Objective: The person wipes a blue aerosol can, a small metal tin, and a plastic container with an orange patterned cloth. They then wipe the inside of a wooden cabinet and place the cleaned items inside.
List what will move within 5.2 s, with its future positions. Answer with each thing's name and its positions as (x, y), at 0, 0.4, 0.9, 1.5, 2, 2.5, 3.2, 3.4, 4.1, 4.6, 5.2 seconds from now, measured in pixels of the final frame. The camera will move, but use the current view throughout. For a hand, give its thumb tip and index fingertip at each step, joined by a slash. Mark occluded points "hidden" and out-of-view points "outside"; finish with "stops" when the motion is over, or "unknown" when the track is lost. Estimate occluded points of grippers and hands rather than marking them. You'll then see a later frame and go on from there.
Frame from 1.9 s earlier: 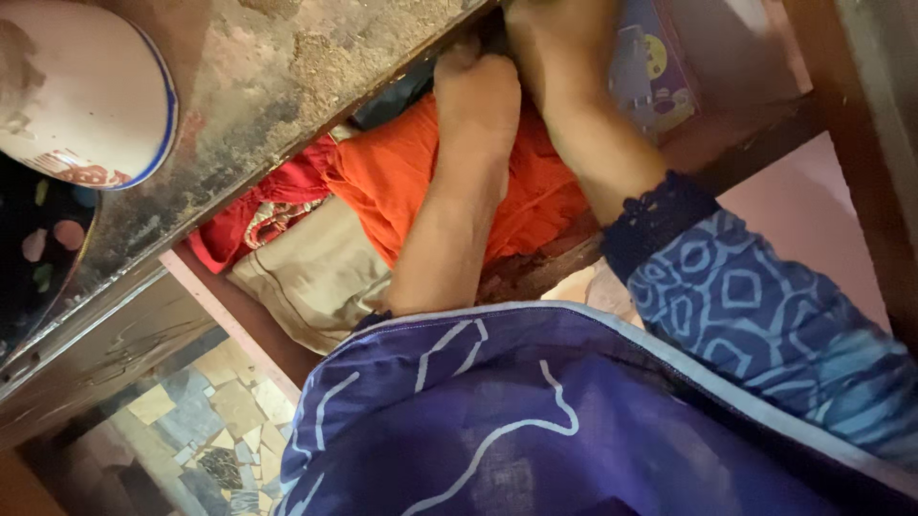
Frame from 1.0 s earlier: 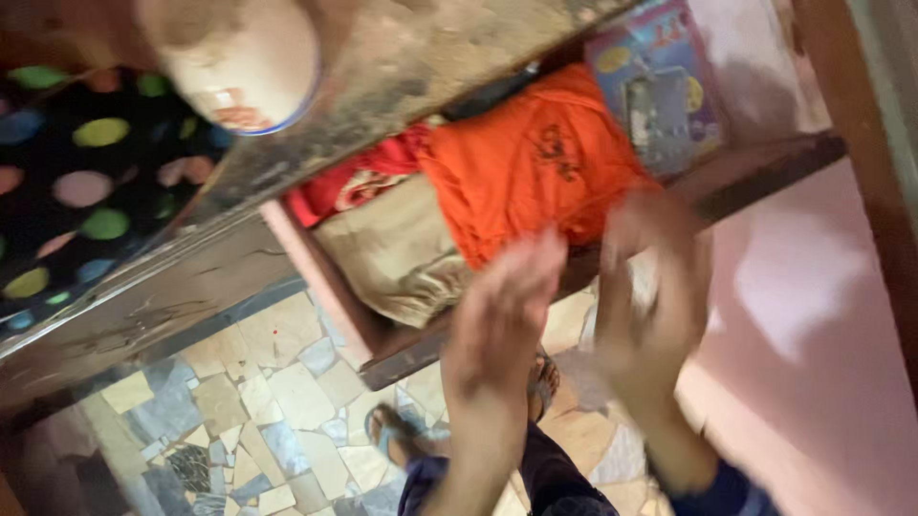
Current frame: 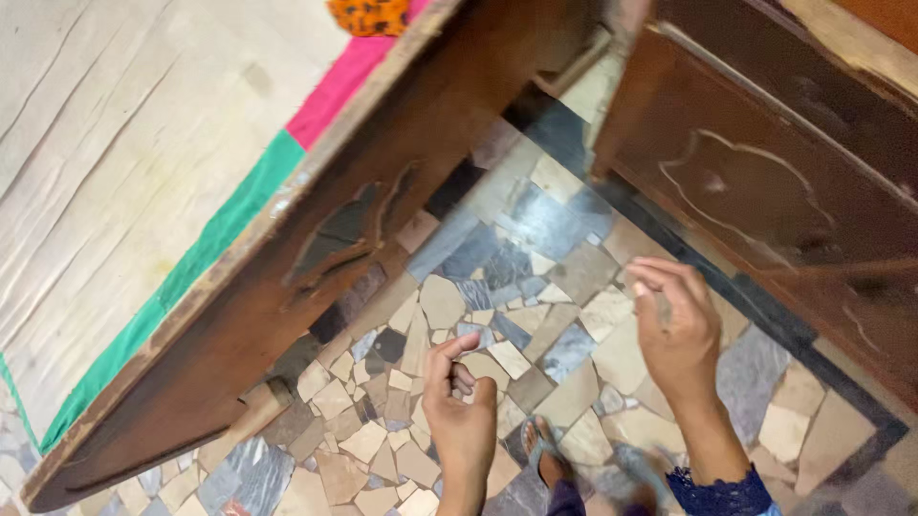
orange cloth with black spots: (369, 14) (369, 14) (369, 14) (369, 14) outside outside (290, 33) (289, 39) (305, 81) (314, 9) (322, 50)
clear plastic jar with purple label: hidden outside outside (291, 13) outside outside (276, 31) (277, 29) (285, 40) (289, 69) (313, 84)
large pink hair claw clip: hidden outside outside (287, 12) outside stops
left hand: (484, 387)/(476, 341) (376, 202)/(363, 162) outside outside outside outside outside outside outside outside/(259, 14) (253, 14)/(291, 34)
right hand: (641, 292)/(636, 274) (512, 203)/(504, 189) outside outside outside outside outside (220, 10)/(243, 20) (244, 64)/(260, 67) outside (278, 42)/(264, 37)

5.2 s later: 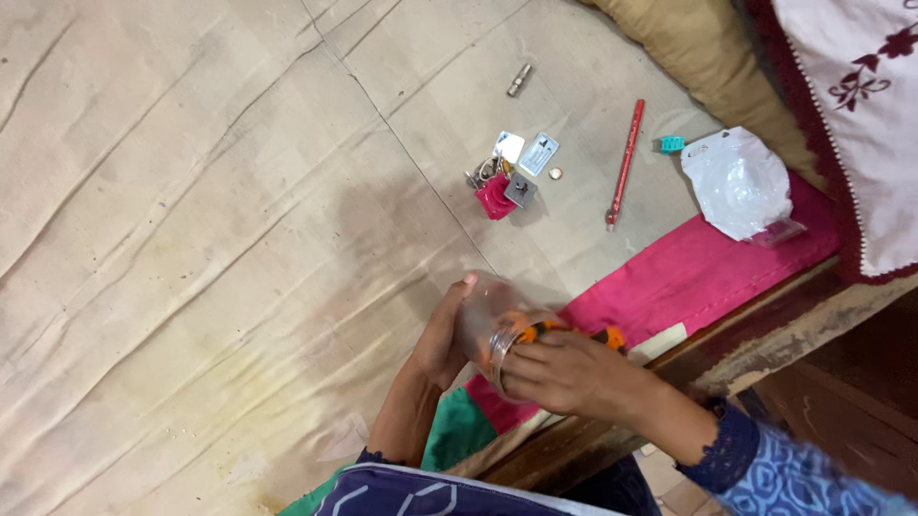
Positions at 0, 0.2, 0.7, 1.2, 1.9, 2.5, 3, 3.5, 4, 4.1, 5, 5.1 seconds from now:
orange cloth with black spots: (552, 331) (555, 323) (608, 385) (569, 332) (559, 233) (474, 322) (549, 238) (558, 238) (524, 225) (494, 204) (545, 288) (559, 286)
clear plastic jar with purple label: (506, 333) (532, 340) (518, 331) (567, 293) (539, 297) (485, 277) (513, 315) (401, 187) (400, 159) (406, 173) (383, 179) (383, 179)
left hand: (468, 277)/(504, 289) (500, 289)/(514, 295) (474, 297)/(484, 280) (488, 266)/(519, 257) (502, 292)/(486, 277) (418, 295)/(483, 253) (488, 362)/(496, 297) (446, 204)/(369, 182) (427, 138)/(358, 92) (404, 143)/(363, 117) (460, 202)/(386, 125) (480, 190)/(411, 134)
right hand: (532, 382)/(513, 372) (507, 359)/(493, 337) (612, 344)/(570, 334) (581, 334)/(593, 320) (569, 216)/(574, 211) (501, 346)/(504, 294) (559, 246)/(531, 247) (582, 233)/(588, 213) (517, 276)/(517, 224) (486, 280)/(488, 229) (576, 255)/(552, 258) (585, 255)/(570, 254)

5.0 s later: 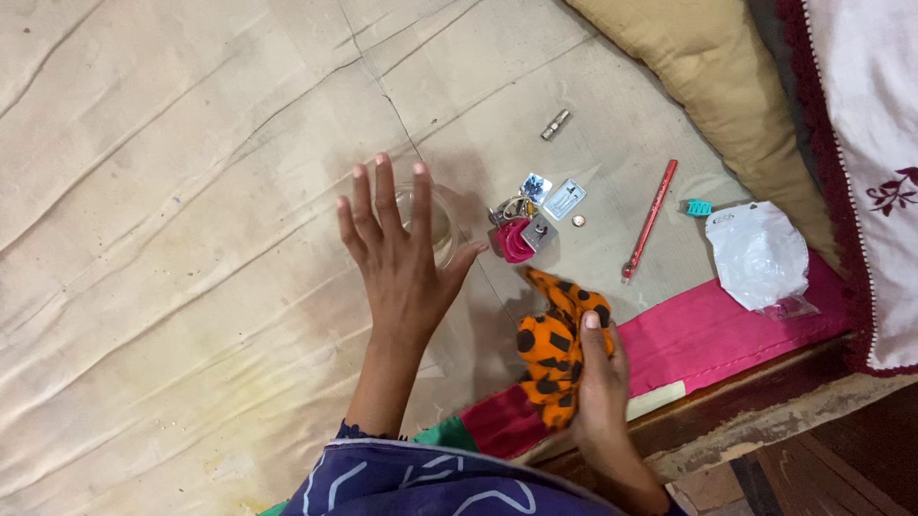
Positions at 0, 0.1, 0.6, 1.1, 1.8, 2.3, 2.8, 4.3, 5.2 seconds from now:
orange cloth with black spots: (561, 348) (573, 345) (635, 319) (594, 308) (588, 318) (632, 351) (653, 249) (588, 318) (595, 369)
large pink hair claw clip: (512, 241) (512, 241) (512, 241) (512, 241) (512, 241) (512, 241) hidden (547, 277) (493, 318)
small grey rectangular case with picture label: (538, 234) (538, 234) (547, 255) (557, 277) (467, 251) (407, 233) stops
left hand: (485, 247)/(423, 169) (507, 239)/(447, 180) (548, 240)/(538, 202) (556, 275)/(585, 259) (560, 293)/(590, 281) (437, 231)/(424, 200) (575, 215)/(582, 179) (528, 306)/(492, 251) (465, 289)/(499, 284)
right hand: (594, 314)/(567, 308) (602, 314)/(585, 307) (654, 298)/(657, 284) (587, 336)/(580, 305) (578, 355)/(574, 323) (628, 328)/(632, 320) (669, 212)/(669, 196) (561, 294)/(568, 267) (590, 342)/(589, 317)

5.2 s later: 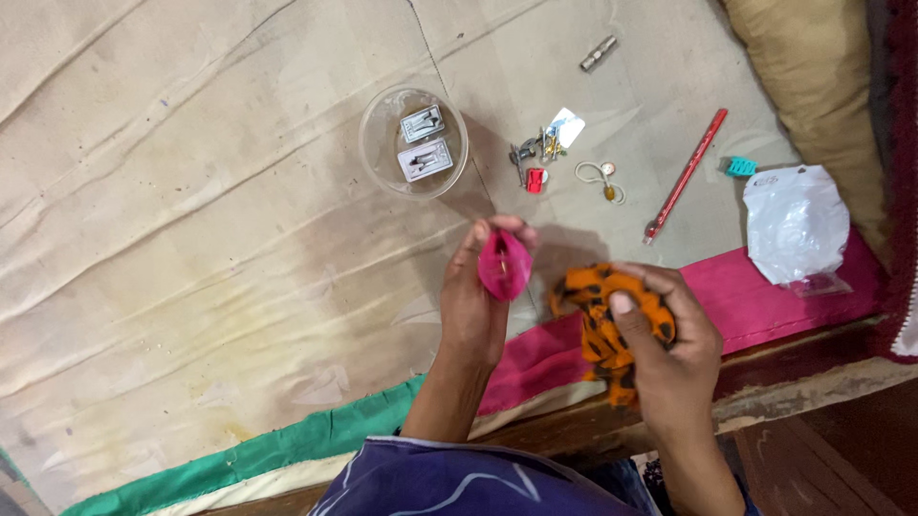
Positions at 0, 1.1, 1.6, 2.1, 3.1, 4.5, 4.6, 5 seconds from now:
orange cloth with black spots: (614, 324) (546, 285) (568, 267) (569, 257) (569, 286) (538, 260) (550, 241) (545, 277)
large pink hair claw clip: (503, 265) (465, 162) (441, 137) stops
small red hair clip: (535, 179) (535, 179) (535, 179) (542, 214) (528, 248) hidden hidden (446, 156)
left hand: (479, 226)/(517, 225) (455, 200)/(435, 186) (492, 175)/(494, 160) (532, 224)/(537, 202) (502, 237)/(521, 230) (437, 149)/(437, 130) (448, 151)/(449, 131) (531, 231)/(523, 220)
right hand: (613, 295)/(614, 268) (560, 263)/(564, 244) (598, 229)/(586, 214) (557, 233)/(566, 191) (564, 248)/(569, 241) (533, 222)/(534, 200) (518, 195)/(529, 178) (539, 246)/(541, 242)

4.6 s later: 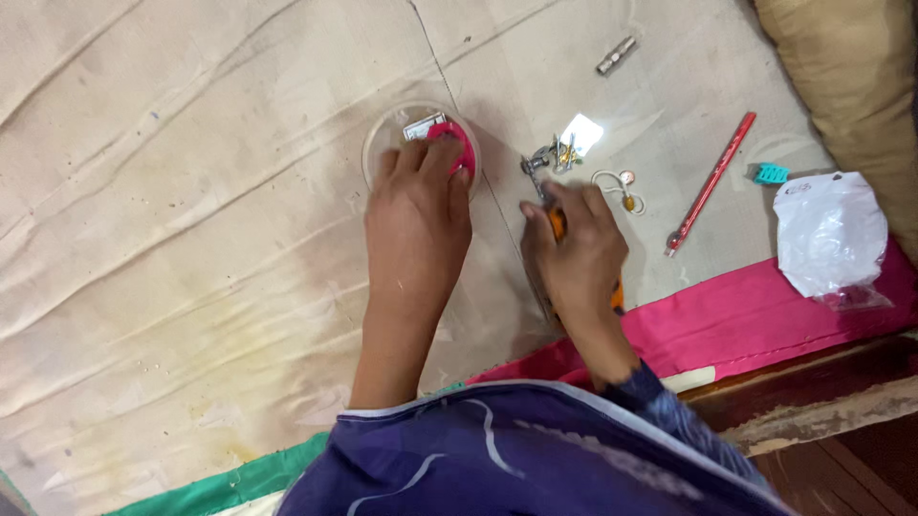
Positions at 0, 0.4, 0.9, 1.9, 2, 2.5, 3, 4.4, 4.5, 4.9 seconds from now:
orange cloth with black spots: (569, 258) (567, 300) (555, 319) (610, 279) (605, 297) (672, 286) (644, 208) (636, 260) (600, 281) (567, 255)
small shiny square case: (581, 135) (581, 135) (581, 135) (581, 135) (581, 135) (581, 135) (581, 135) (568, 207) (568, 212) (558, 217)
small dark metal clip: (536, 159) (536, 159) (536, 159) (576, 243) (558, 276) (556, 216) (439, 161) (458, 136) stops
small gold trinket: (565, 153) (565, 153) (565, 153) (565, 153) (565, 153) (565, 153) (565, 153) (558, 218) (558, 221) (557, 235)
left hand: (462, 167)/(462, 145) (552, 251)/(543, 239) (458, 219)/(447, 204) (563, 255)/(570, 236) (574, 286)/(571, 268) (544, 250)/(546, 236) (447, 161)/(441, 148) (518, 196)/(554, 209) (518, 193)/(566, 196) (536, 202)/(594, 168)
right hand: (534, 208)/(546, 190) (560, 266)/(562, 260) (542, 279)/(551, 260) (613, 280)/(634, 223) (593, 293)/(589, 252) (689, 256)/(679, 246) (631, 186)/(652, 162) (612, 234)/(631, 207) (580, 278)/(586, 232) (587, 287)/(576, 252)

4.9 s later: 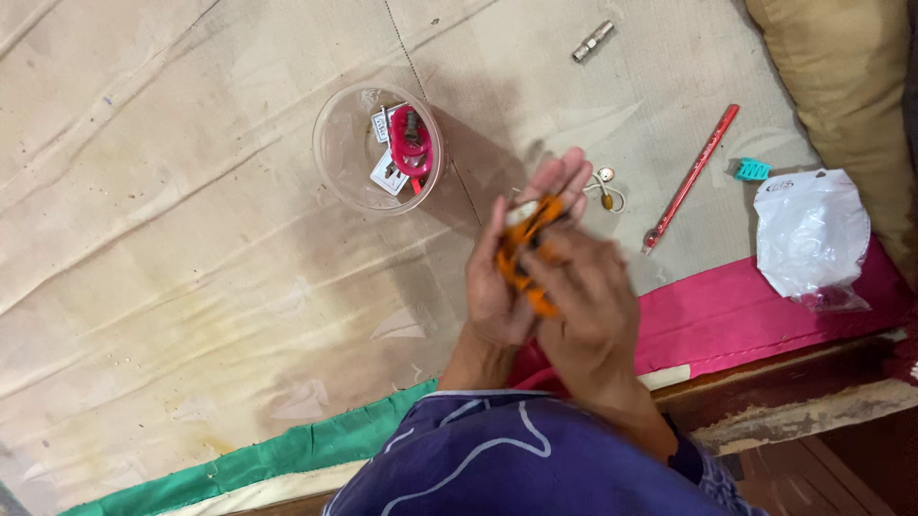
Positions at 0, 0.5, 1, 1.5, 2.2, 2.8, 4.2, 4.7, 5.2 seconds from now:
orange cloth with black spots: (528, 255) (544, 319) (591, 325) (620, 265) (547, 258) (506, 256) (552, 303) (543, 268) (597, 246)
small shiny square case: (522, 214) (517, 227) hidden hidden (410, 162) stops
small teal hair clip: (752, 169) (752, 169) (752, 169) (752, 169) (752, 169) (752, 169) hidden hidden (501, 235)
white hair tie with beads: (607, 191) (607, 191) (607, 191) (607, 191) (524, 204) hidden hidden hidden hidden
small gold trinket: (524, 232) (523, 249) (446, 196) (365, 141) stops
left hand: (496, 199)/(558, 164) (486, 207)/(540, 185) (405, 154)/(408, 157) (476, 174)/(485, 135) (512, 191)/(542, 188) (488, 185)/(534, 173) (439, 215)/(492, 203) (513, 262)/(515, 236) (492, 252)/(477, 227)
right hand: (549, 288)/(535, 252) (547, 336)/(534, 305) (607, 267)/(602, 298) (620, 210)/(630, 181) (526, 266)/(552, 218) (523, 292)/(524, 252) (546, 278)/(546, 251) (531, 271)/(518, 242) (616, 196)/(601, 175)

